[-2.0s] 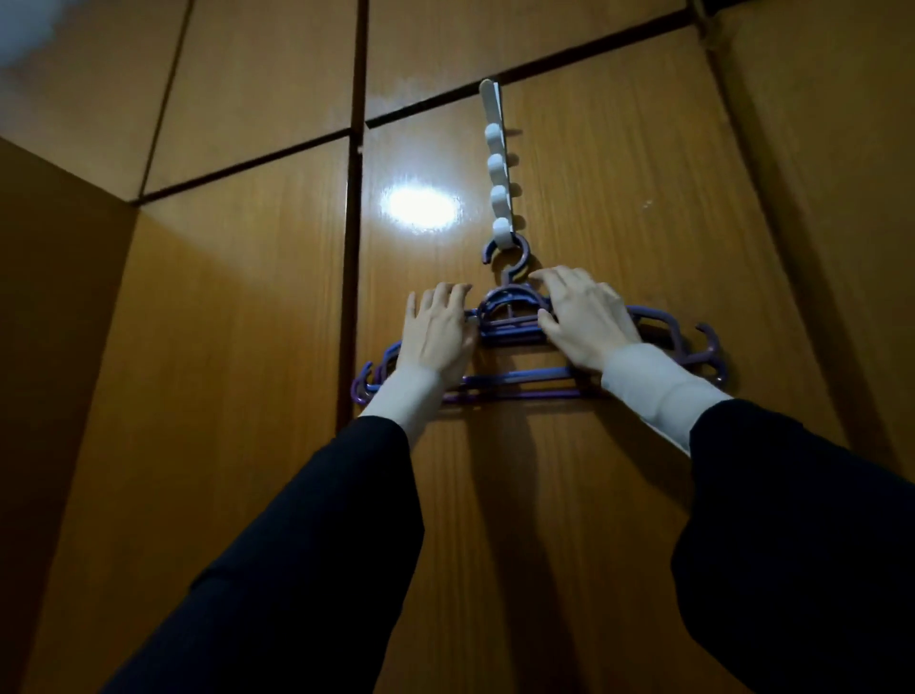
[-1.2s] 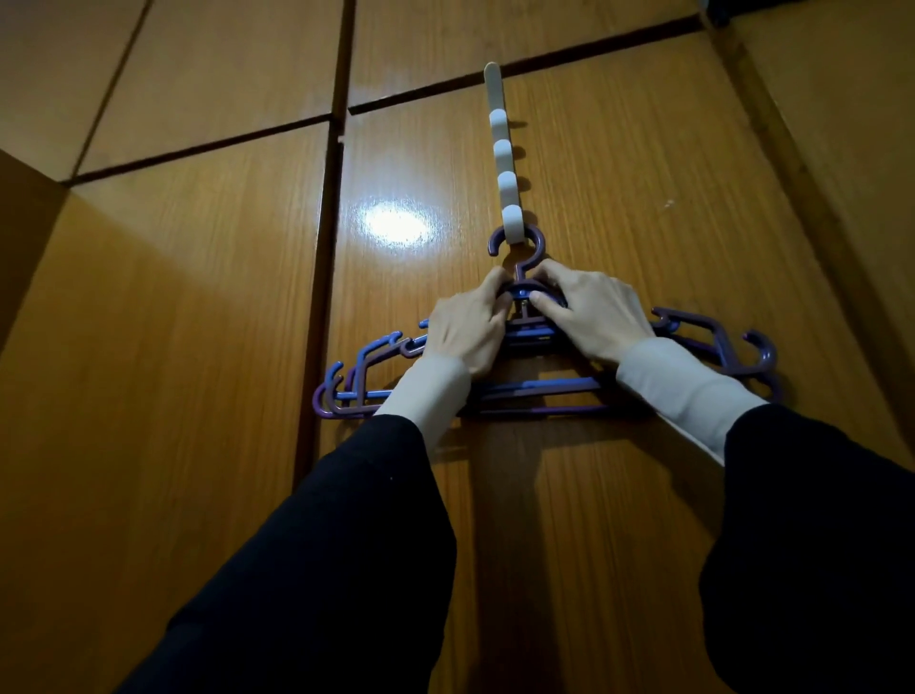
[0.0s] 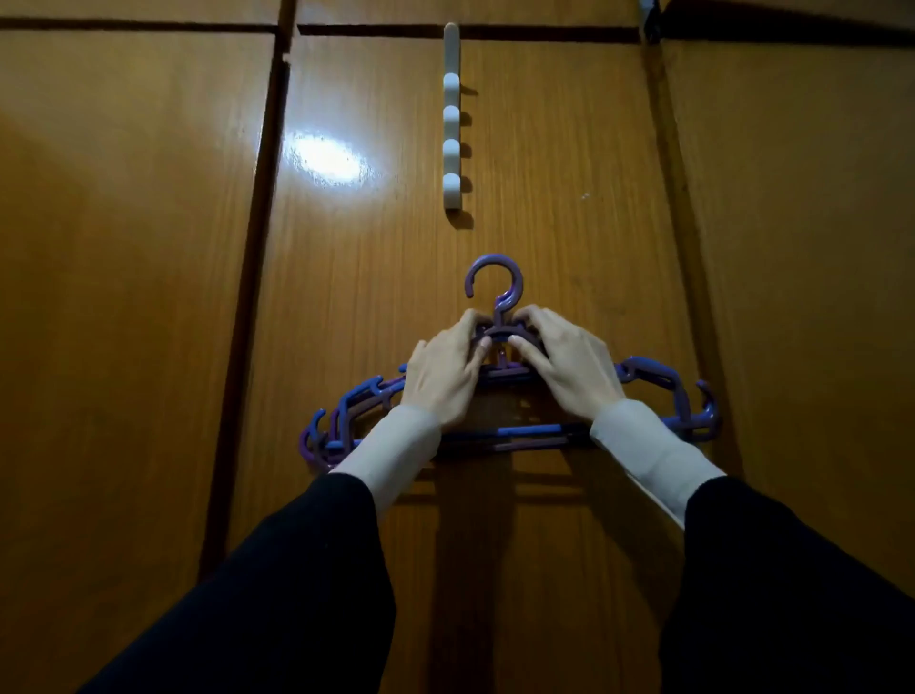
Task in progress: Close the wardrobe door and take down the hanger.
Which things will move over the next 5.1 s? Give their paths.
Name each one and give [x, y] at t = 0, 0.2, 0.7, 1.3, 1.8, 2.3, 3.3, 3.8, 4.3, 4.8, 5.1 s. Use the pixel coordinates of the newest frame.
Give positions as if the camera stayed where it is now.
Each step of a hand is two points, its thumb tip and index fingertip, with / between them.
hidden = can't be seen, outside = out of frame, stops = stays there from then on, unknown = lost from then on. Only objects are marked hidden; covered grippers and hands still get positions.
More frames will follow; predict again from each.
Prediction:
bunch of purple and blue hangers: [503, 381] [545, 441] outside hidden hidden hidden hidden hidden hidden hidden hidden
left hand: [492, 329]/[492, 325] [531, 385]/[533, 375] [860, 665]/[834, 620] unknown
right hand: [509, 329]/[513, 320] [550, 385]/[549, 373] [884, 658]/[857, 613] unknown

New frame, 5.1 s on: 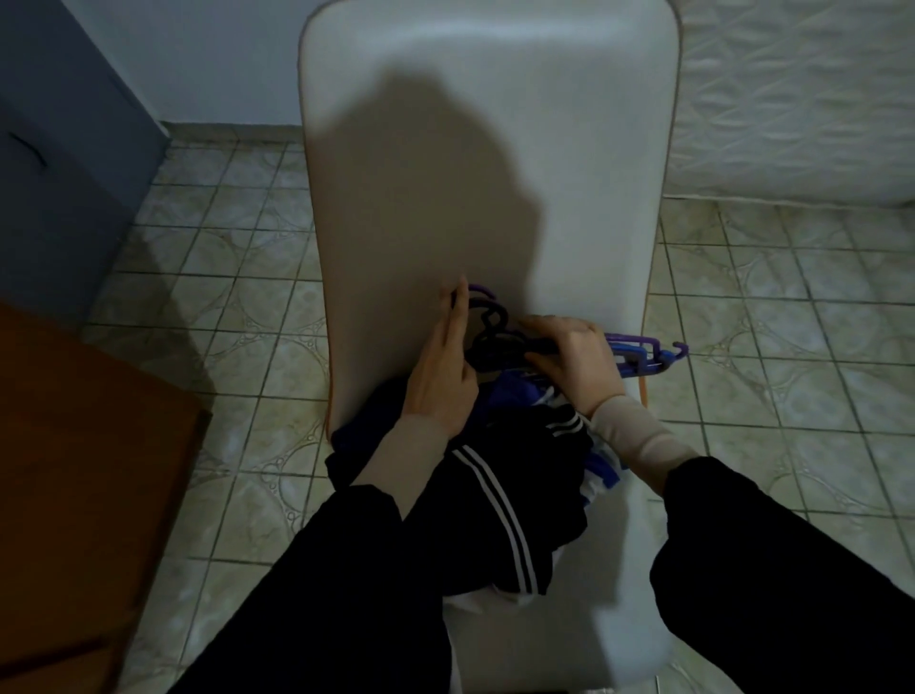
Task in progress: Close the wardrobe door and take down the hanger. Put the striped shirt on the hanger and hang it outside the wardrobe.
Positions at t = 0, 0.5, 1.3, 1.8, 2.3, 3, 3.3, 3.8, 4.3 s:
bunch of purple and blue hangers: [512, 351] [518, 374] [547, 376] stops
blue and white striped polo shirt: [565, 415] [565, 415] [565, 415] [565, 415] [567, 412] [577, 413] [574, 400] [687, 365] hidden
left hand: [462, 356]/[459, 272] [461, 394]/[438, 333] [532, 421]/[534, 391] [544, 431]/[547, 436] [512, 414]/[516, 395] [527, 403]/[526, 394] [551, 364]/[551, 359] [624, 171]/[618, 155] unknown
right hand: [528, 354]/[522, 319] [537, 391]/[531, 372] [586, 417]/[580, 403] [596, 418]/[594, 410] [584, 422]/[589, 410] [613, 409]/[615, 406] [607, 388]/[607, 360] [694, 201]/[693, 198] unknown

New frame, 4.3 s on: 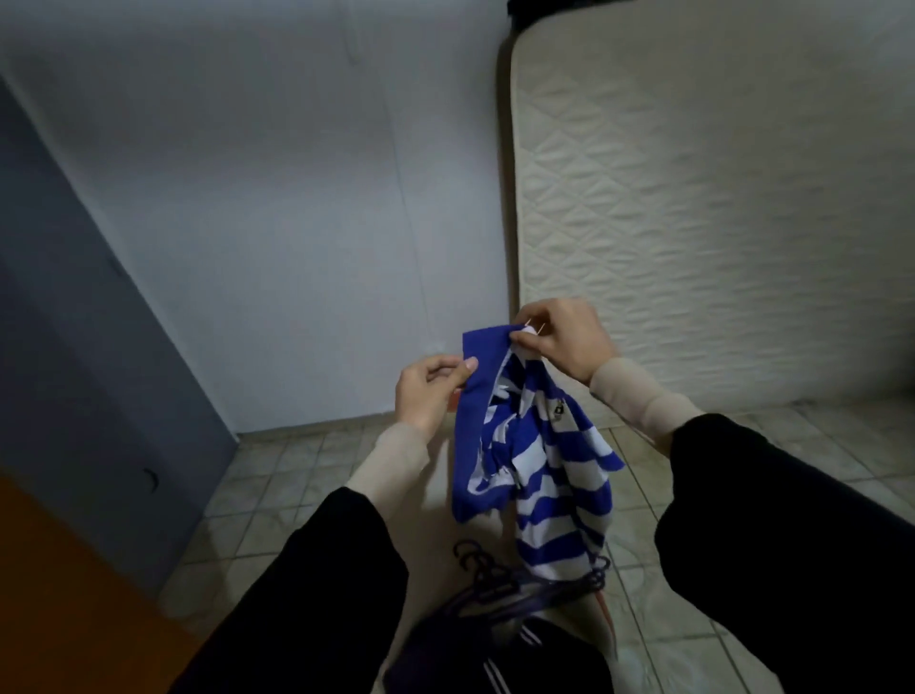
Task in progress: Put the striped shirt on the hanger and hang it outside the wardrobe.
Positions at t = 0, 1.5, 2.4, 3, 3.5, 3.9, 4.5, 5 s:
blue and white striped polo shirt: [532, 451] [404, 438] [365, 467] [413, 482] [460, 467] [462, 457] [349, 480] [350, 541]
left hand: [472, 361]/[468, 365] [305, 283]/[310, 281] [331, 264]/[341, 260] [315, 321]/[325, 286] [384, 346]/[367, 323] [367, 311]/[355, 309] [329, 304]/[328, 314] [303, 369]/[304, 377]
right hand: [513, 331]/[515, 331] [519, 251]/[508, 248] [440, 339]/[447, 310] [424, 308]/[430, 296] [413, 255]/[443, 264] [459, 260]/[489, 267] [416, 353]/[431, 346] [417, 403]/[419, 397]

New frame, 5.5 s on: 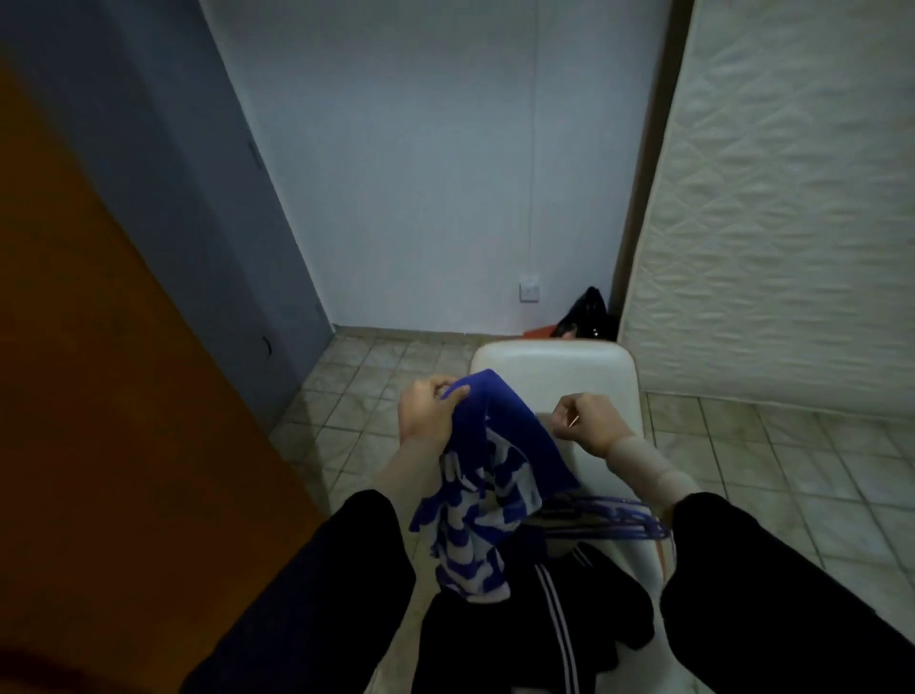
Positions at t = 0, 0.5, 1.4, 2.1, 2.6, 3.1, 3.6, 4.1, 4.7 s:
dark maroon plastic hanger: hidden hidden [556, 509] [547, 473] [550, 344] [535, 191] [484, 40] [496, 121] [503, 125]
blue and white striped polo shirt: [483, 484] [474, 528] [473, 542] [449, 513] [427, 444] [418, 347] [438, 291] [466, 283] [462, 295]
left hand: [465, 384]/[462, 387] [468, 453]/[466, 461] [461, 481]/[461, 486] [418, 427]/[419, 432] [385, 315]/[384, 321] [390, 178]/[392, 185] [395, 76]/[409, 74] [373, 18]/[379, 9] [364, 27]/[371, 48]
right hand: [555, 433]/[556, 430] [560, 513]/[560, 508] [556, 498]/[556, 486] [534, 440]/[535, 443] [551, 315]/[549, 317] [565, 160]/[557, 158] [559, 25]/[531, 28] [567, 80]/[543, 86] [546, 78]/[525, 84]

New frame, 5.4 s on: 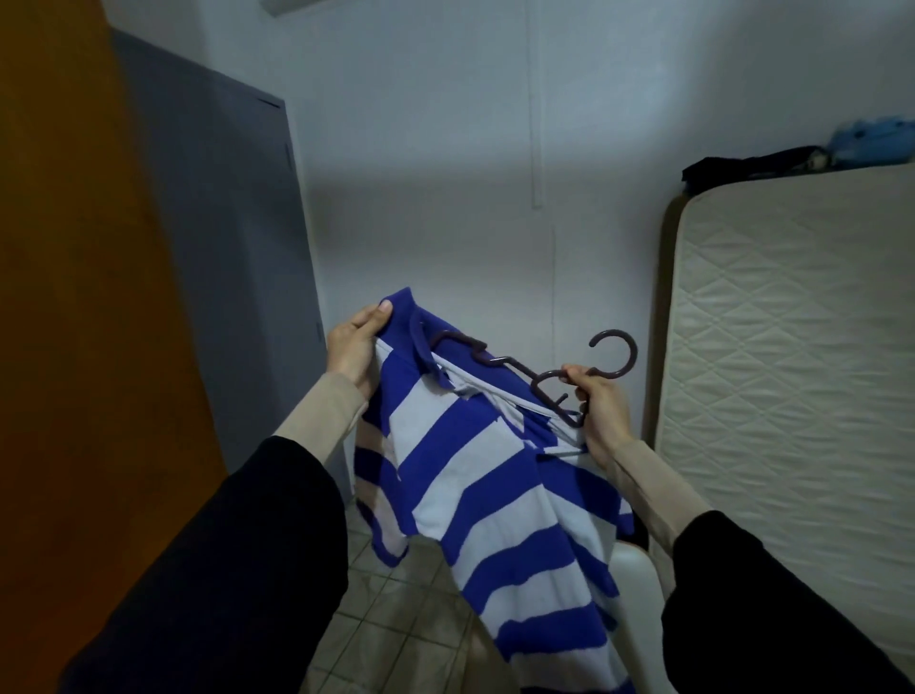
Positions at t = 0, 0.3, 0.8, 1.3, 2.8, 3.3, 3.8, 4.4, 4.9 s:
dark maroon plastic hanger: [546, 396] [538, 423] [524, 439] [537, 438] [511, 377] [505, 384] [509, 391] [532, 437] [527, 429]
blue and white striped polo shirt: [493, 494] [499, 506] [523, 535] [518, 552] [478, 512] [502, 520] [537, 525] [567, 543] [519, 554]
left hand: [396, 306]/[401, 310] [419, 328]/[425, 328] [471, 364]/[477, 363] [492, 424]/[491, 424] [467, 379]/[470, 378] [460, 382]/[460, 378] [471, 391]/[472, 389] [493, 424]/[497, 418] [493, 410]/[496, 402]
right hand: [568, 372]/[558, 366] [545, 399]/[536, 400] [518, 411]/[512, 411] [527, 417]/[518, 408] [599, 388]/[603, 374] [670, 426]/[658, 422] [746, 426]/[727, 420] [749, 423]/[738, 393] [694, 461]/[696, 473]

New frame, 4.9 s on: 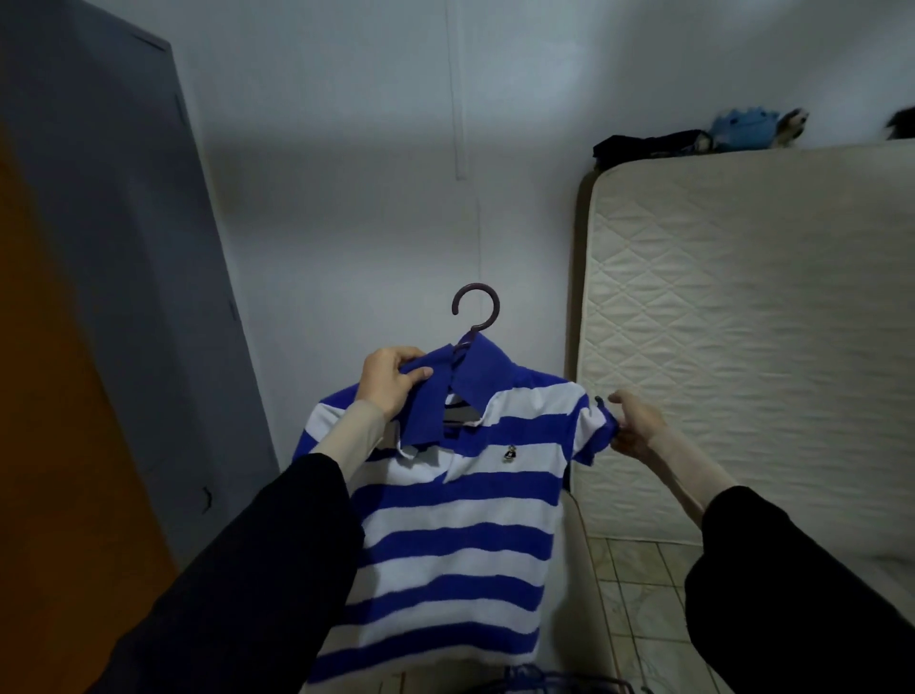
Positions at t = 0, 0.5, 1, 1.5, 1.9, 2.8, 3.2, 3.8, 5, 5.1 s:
dark maroon plastic hanger: [460, 386] [465, 405] [475, 390] [504, 404] [497, 416] [506, 472] [517, 453] [516, 465] [508, 472] [508, 472]
blue and white striped polo shirt: [457, 501] [478, 498] [475, 503] [508, 509] [516, 540] [514, 580] [528, 540] [531, 546] [518, 552] [518, 552]
left hand: [428, 369]/[430, 362] [433, 388]/[440, 384] [444, 375]/[449, 370] [472, 382]/[475, 384] [451, 382]/[452, 377] [475, 462]/[481, 453] [492, 455]/[495, 451] [493, 470]/[494, 466] [470, 498]/[468, 496] [475, 509]/[472, 511]
right hand: [606, 403]/[607, 413] [620, 371]/[606, 376] [609, 382]/[617, 374] [527, 378]/[529, 377] [526, 388]/[525, 390] [537, 451]/[537, 452] [543, 440]/[544, 443] [539, 459]/[539, 461] [535, 486]/[532, 481] [533, 493]/[534, 492]

